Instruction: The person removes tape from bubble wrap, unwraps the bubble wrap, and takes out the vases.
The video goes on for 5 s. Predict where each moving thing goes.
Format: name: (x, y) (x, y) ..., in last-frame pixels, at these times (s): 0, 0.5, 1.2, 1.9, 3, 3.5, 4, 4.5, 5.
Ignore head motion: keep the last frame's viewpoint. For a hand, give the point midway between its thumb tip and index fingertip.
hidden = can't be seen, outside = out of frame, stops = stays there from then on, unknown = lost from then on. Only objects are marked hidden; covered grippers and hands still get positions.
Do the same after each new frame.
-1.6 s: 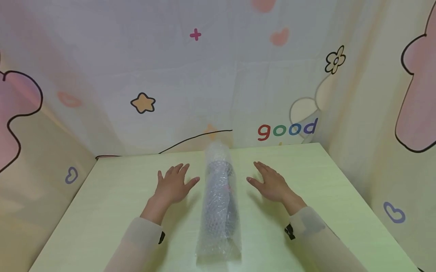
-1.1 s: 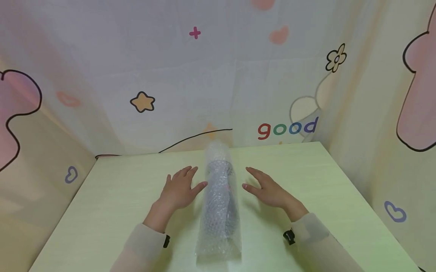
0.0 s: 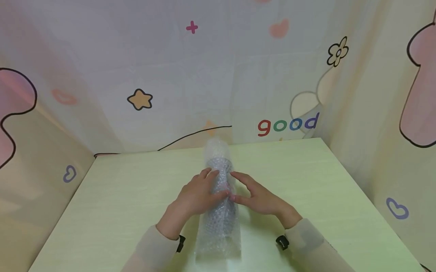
left hand: (225, 178) (228, 182) (226, 183) (223, 185) stops

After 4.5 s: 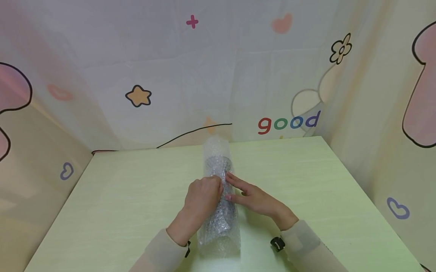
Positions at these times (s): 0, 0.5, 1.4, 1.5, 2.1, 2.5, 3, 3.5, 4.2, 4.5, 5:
left hand: (221, 183) (221, 184) (221, 183) (221, 183) (221, 183) (221, 183) (221, 185) (222, 180) (219, 179) (218, 178) (216, 177)

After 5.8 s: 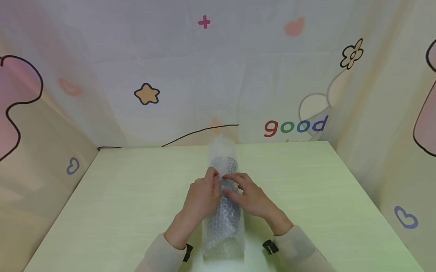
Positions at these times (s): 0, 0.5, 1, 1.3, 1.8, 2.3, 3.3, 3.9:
left hand: (221, 175) (221, 174) (222, 175) (221, 174) (221, 173) (218, 173) (210, 174) (207, 174)

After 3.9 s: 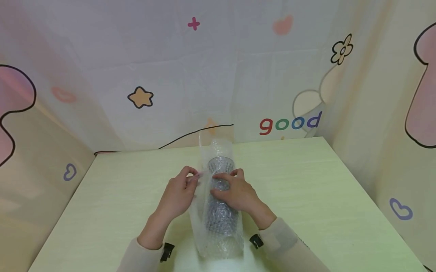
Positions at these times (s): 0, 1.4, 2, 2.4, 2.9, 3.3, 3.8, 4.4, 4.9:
clear bubble wrap sheet: (216, 199) (211, 199) (209, 199) (208, 199) (207, 200) (206, 201) stops
left hand: (203, 174) (197, 175) (191, 166) (193, 167) (196, 179) (194, 182) (191, 185) (188, 190) (187, 195)

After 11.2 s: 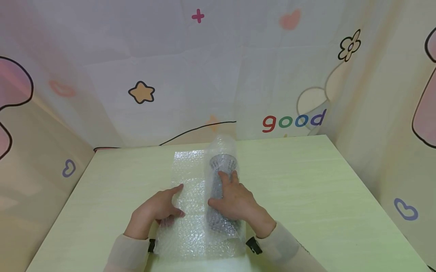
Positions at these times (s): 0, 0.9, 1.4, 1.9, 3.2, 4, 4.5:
right hand: (219, 181) (220, 179) (222, 177) (223, 175) (230, 172) (234, 171) (236, 171)

